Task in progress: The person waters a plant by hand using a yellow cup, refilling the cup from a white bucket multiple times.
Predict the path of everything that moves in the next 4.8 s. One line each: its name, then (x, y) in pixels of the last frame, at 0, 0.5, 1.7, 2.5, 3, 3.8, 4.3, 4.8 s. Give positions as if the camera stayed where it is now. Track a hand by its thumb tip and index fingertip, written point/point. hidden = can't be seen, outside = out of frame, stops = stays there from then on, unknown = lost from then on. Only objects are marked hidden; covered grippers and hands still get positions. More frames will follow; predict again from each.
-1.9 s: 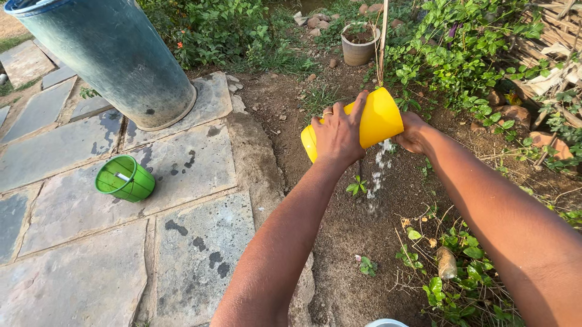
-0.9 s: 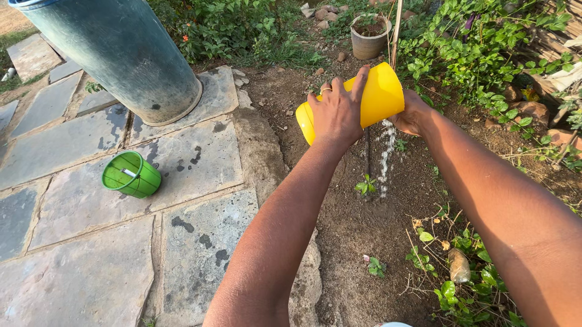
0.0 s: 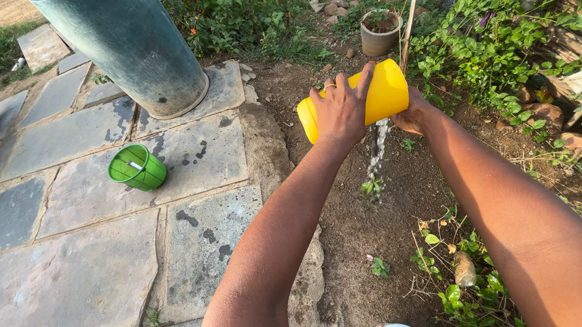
yellow plastic cup: (356, 101) (358, 100) (377, 122) (448, 218) (430, 264) outside outside (436, 315)
left hand: (354, 121)/(371, 63) (357, 115)/(376, 61) (386, 154)/(383, 86) (467, 267)/(473, 192) outside/(467, 252) outside outside outside/(508, 319)
right hand: (389, 89)/(381, 91) (392, 87)/(383, 89) (416, 83)/(398, 93) (482, 165)/(447, 181) (480, 208)/(444, 214) (445, 285)/(420, 275) (457, 268)/(438, 271) (467, 253)/(448, 256)

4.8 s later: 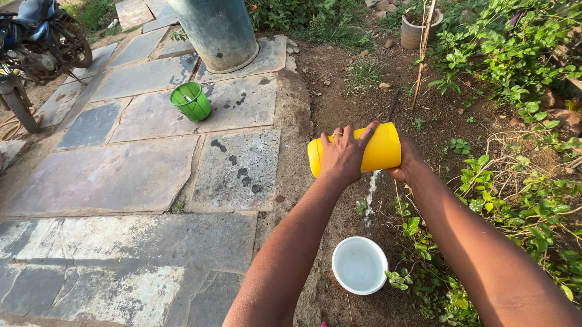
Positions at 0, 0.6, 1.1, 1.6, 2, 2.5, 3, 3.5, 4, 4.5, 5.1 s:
yellow plastic cup: (356, 151) (359, 140) (362, 132) (358, 134) (360, 138) (363, 140) (364, 143) (367, 148) (370, 160) (361, 173) (325, 191)
left hand: (357, 170)/(377, 122) (360, 155)/(379, 110) (362, 144)/(383, 101) (363, 142)/(382, 105) (361, 151)/(382, 110) (366, 149)/(385, 111) (368, 150)/(386, 114) (372, 159)/(390, 120) (375, 168)/(395, 131) (364, 199)/(362, 145) (335, 218)/(308, 171)
right hand: (390, 129)/(379, 133) (392, 120)/(382, 124) (391, 112)/(383, 117) (387, 118)/(379, 123) (387, 121)/(381, 126) (391, 123)/(383, 127) (391, 127)/(383, 130) (396, 131)/(387, 139) (400, 147)/(392, 156) (390, 145)/(379, 148) (333, 193)/(335, 179)

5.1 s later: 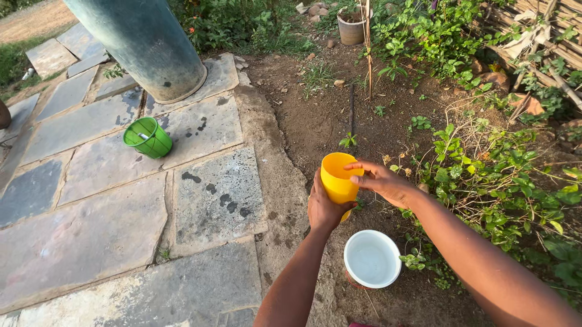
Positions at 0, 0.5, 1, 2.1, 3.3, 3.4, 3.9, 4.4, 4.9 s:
yellow plastic cup: (340, 182) (364, 200) (401, 221) (376, 270) (372, 269) (372, 271) (372, 272) (367, 280) (380, 255)
left hand: (356, 205)/(316, 167) (370, 225)/(342, 188) (376, 250)/(365, 233) (355, 276)/(334, 273) (354, 278)/(341, 269) (355, 279)/(341, 270) (355, 281)/(342, 272) (350, 279)/(335, 269) (364, 299)/(345, 276)
right hand: (352, 180)/(345, 168) (373, 212)/(376, 205) (409, 228)/(413, 224) (381, 283)/(385, 277) (359, 280)/(353, 274) (359, 285)/(354, 278) (358, 288)/(354, 280) (370, 286)/(369, 287) (389, 269)/(392, 264)

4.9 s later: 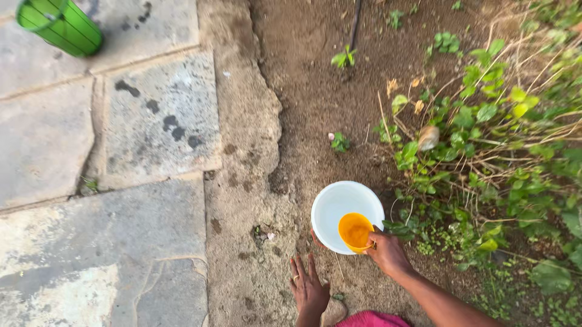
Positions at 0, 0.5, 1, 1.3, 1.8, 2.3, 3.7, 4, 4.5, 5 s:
yellow plastic cup: (356, 233) (345, 235) (273, 214) (286, 165) (303, 66) (325, 71) (328, 82) (324, 85) (319, 84) (316, 80)
left hand: (328, 285)/(308, 254) (351, 285)/(309, 225) (316, 252)/(209, 192) (304, 234)/(205, 127) (327, 139)/outside (345, 126)/outside (347, 132)/(343, 8) (342, 133)/(338, 10) (336, 133)/(331, 9) (332, 130)/(329, 3)
right hand: (366, 251)/(370, 246) (362, 254)/(372, 246) (299, 255)/(317, 241) (333, 86)/(319, 103) outside/(320, 10) (356, 1)/(340, 25) (358, 21)/(335, 35) (352, 24)/(333, 39) (351, 25)/(332, 42) (349, 20)/(332, 42)

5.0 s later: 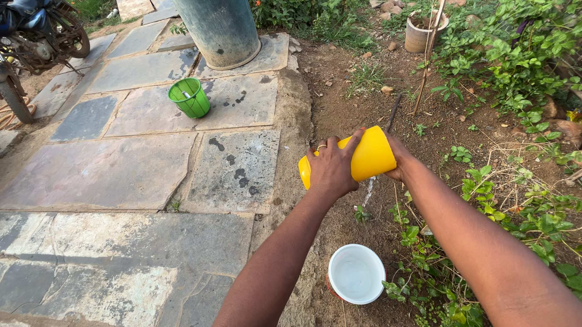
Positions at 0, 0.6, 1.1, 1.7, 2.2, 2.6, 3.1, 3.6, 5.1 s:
right hand: (377, 128)/(366, 136) (376, 124)/(364, 131) (377, 121)/(363, 127) (368, 122)/(356, 127) (372, 125)/(360, 132) (379, 127)/(367, 133) stops

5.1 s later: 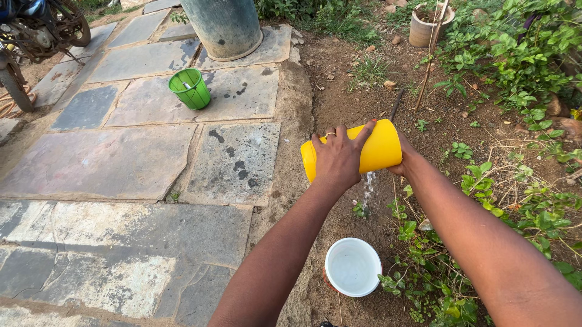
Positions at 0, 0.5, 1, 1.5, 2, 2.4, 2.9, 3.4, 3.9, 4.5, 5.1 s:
yellow plastic cup: (354, 152) (351, 151) (349, 153) (356, 160) (385, 189) (437, 221) (514, 273) (556, 293) (531, 286) (506, 282) (485, 287)
left hand: (355, 174)/(373, 121) (352, 169)/(370, 120) (349, 169)/(369, 122) (353, 176)/(380, 131) (382, 206)/(422, 168) (432, 245)/(494, 215) (524, 298)/outside outside (572, 316)/outside (547, 317)/outside (492, 326)/(541, 278)
right hand: (379, 123)/(368, 129) (376, 125)/(363, 130) (376, 126)/(363, 133) (387, 133)/(373, 138) (428, 164)/(407, 164) (489, 201)/(465, 198) (574, 262)/(534, 248) outside/(561, 264) (557, 268)/(527, 255) (523, 264)/(500, 253) (561, 259)/(524, 251)

